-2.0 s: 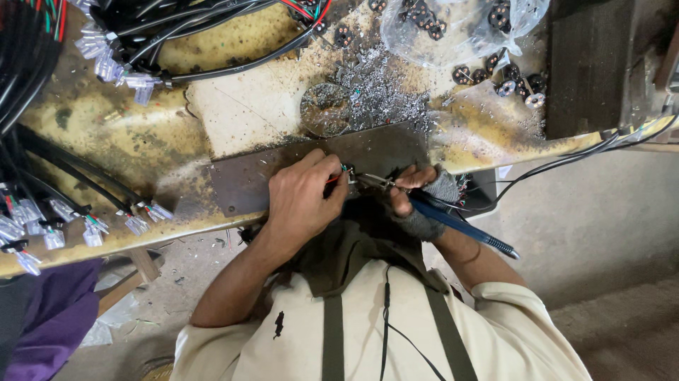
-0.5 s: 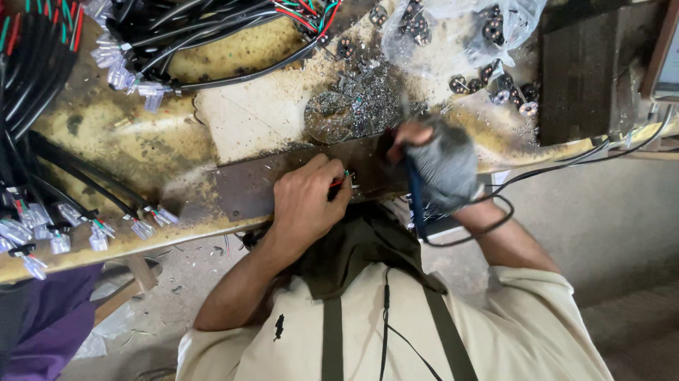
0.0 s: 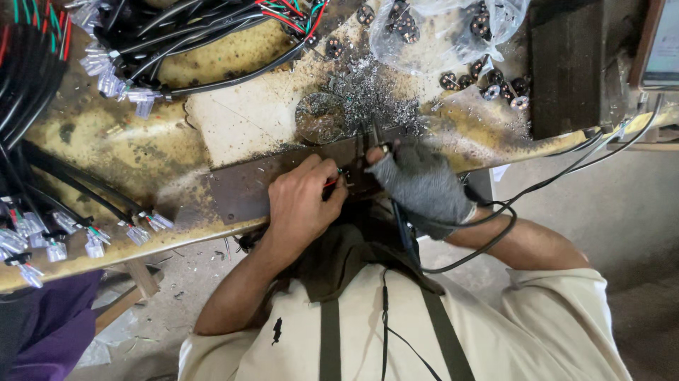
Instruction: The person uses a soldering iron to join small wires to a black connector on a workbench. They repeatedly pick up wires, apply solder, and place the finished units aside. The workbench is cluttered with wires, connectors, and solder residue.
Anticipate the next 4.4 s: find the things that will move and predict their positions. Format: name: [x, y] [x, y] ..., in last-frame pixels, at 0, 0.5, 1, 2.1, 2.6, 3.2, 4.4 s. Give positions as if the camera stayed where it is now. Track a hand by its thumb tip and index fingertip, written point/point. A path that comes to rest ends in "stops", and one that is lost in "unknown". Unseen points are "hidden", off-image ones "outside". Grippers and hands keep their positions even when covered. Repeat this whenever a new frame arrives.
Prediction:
blue-handled soldering iron: [393, 190] [426, 146] [401, 188] [394, 187] [388, 188] [390, 187] [419, 181]
black cable with red and green wires: hidden hidden hidden hidden hidden outside [339, 176]
left hand: [342, 179]/[329, 181] [348, 175]/[337, 178] [350, 175]/[338, 178] [112, 123]/[2, 81] [17, 217]/outside [16, 183]/outside [348, 177]/[344, 169]
right hand: [391, 175]/[377, 148] [384, 138]/[412, 102] [357, 166]/[385, 146] [354, 170]/[379, 158] [348, 167]/[374, 159] [350, 164]/[376, 158] [364, 169]/[399, 144]

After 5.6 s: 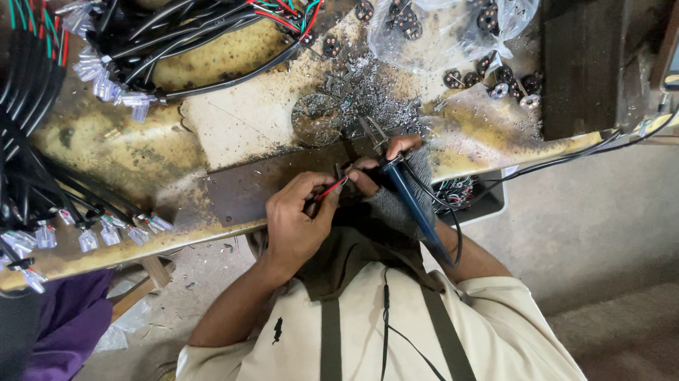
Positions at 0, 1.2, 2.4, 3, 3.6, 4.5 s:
blue-handled soldering iron: [404, 190] [425, 220] [424, 223] [421, 226] [426, 222] [401, 185]
black cable with red and green wires: [321, 195] [324, 188] [327, 183] stops
right hand: [351, 175]/[361, 173] [388, 185]/[392, 181] [386, 194]/[397, 186] [389, 200]/[399, 196] [397, 196]/[409, 190] [347, 166]/[370, 152]

